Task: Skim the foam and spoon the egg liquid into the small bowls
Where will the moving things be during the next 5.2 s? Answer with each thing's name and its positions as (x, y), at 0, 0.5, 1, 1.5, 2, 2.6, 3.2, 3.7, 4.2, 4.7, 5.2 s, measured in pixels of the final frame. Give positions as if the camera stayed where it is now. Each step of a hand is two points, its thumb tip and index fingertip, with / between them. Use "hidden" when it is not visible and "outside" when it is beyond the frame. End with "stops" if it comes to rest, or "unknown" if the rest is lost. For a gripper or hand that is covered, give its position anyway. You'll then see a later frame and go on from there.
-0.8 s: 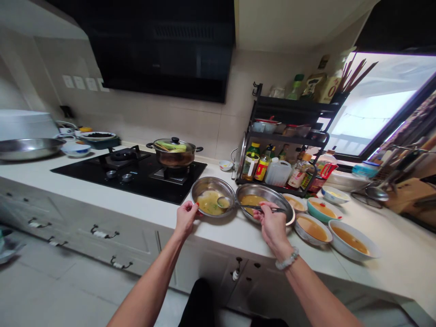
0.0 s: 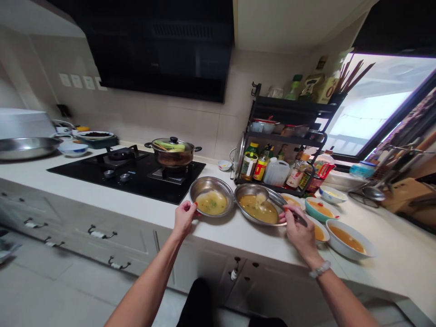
long-handled metal ladle: (279, 209) (260, 207) (239, 207) (246, 207) (248, 205) (281, 202) (259, 205) (242, 209) (247, 208) (265, 202) (279, 206)
right hand: (286, 210)/(283, 207) (269, 211)/(265, 208) (247, 204)/(247, 205) (257, 204)/(258, 203) (258, 202)/(261, 201) (293, 199)/(295, 201) (266, 209)/(264, 206) (251, 205)/(252, 205) (257, 204)/(259, 204) (277, 199)/(280, 200) (280, 216)/(276, 213)

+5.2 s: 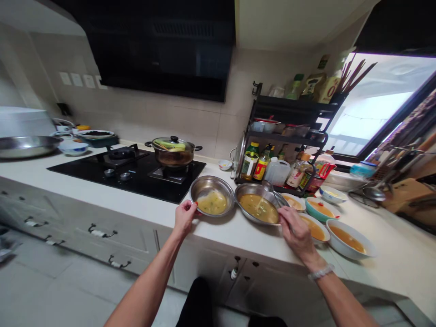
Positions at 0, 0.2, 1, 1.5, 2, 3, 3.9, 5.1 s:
long-handled metal ladle: (279, 206) (272, 207) (245, 209) (249, 206) (280, 203) (240, 209) hidden (238, 209)
right hand: (281, 216)/(277, 213) (277, 215)/(272, 209) (255, 204)/(257, 205) (260, 203)/(263, 202) (290, 200)/(292, 202) (247, 207)/(246, 207) unknown

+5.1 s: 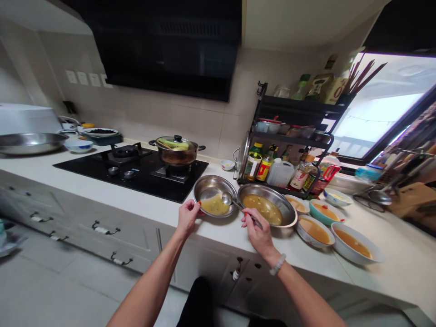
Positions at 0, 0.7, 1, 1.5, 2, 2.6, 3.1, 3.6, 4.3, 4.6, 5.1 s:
long-handled metal ladle: (242, 210) (248, 209) (248, 209) (277, 204) (282, 209) (242, 208) (249, 208) (262, 205) (281, 212) (252, 213) (247, 210)
right hand: (247, 216)/(243, 214) (258, 206)/(258, 206) (258, 206)/(260, 205) (289, 201)/(290, 203) (285, 222)/(279, 218) (249, 210)/(246, 210) (258, 205)/(260, 205) (273, 204)/(275, 203) (285, 222)/(280, 217) (256, 216)/(254, 213) (256, 207)/(256, 208)

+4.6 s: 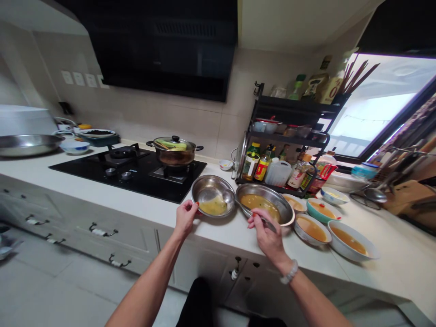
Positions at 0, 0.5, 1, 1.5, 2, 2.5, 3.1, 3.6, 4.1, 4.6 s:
long-handled metal ladle: (249, 212) (244, 210) (246, 210) (247, 209) (282, 204) (279, 210) (241, 210) (247, 209) (253, 207) (280, 208)
right hand: (253, 215)/(251, 212) (253, 206)/(253, 207) (256, 206)/(257, 206) (258, 205)/(260, 205) (292, 203)/(293, 204) (285, 218)/(280, 213) (249, 208)/(247, 209) (256, 206)/(258, 206) (263, 205)/(266, 204) (287, 211)/(285, 208)

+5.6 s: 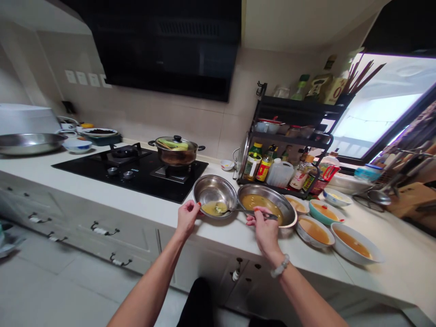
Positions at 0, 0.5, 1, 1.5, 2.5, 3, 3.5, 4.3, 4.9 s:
long-handled metal ladle: (245, 211) (248, 211) (268, 206) (284, 213) (247, 211) (250, 210) (281, 206) (246, 210) (249, 211)
right hand: (254, 207)/(255, 208) (259, 207)/(260, 208) (281, 204)/(283, 204) (288, 224)/(284, 219) (257, 207)/(257, 208) (260, 206)/(261, 206) (293, 203)/(294, 205) (252, 217)/(248, 214) (258, 207)/(259, 207)

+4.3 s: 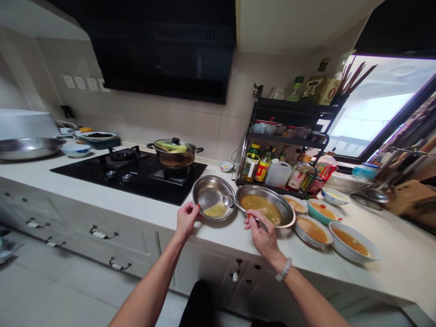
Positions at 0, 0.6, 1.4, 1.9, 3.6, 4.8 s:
long-handled metal ladle: (244, 211) (247, 212) (273, 203) (278, 212) (279, 205) (244, 213)
right hand: (250, 218)/(246, 215) (256, 208)/(257, 208) (286, 201)/(287, 202) (279, 223)/(275, 217) (293, 204)/(294, 205) (253, 208)/(254, 210)

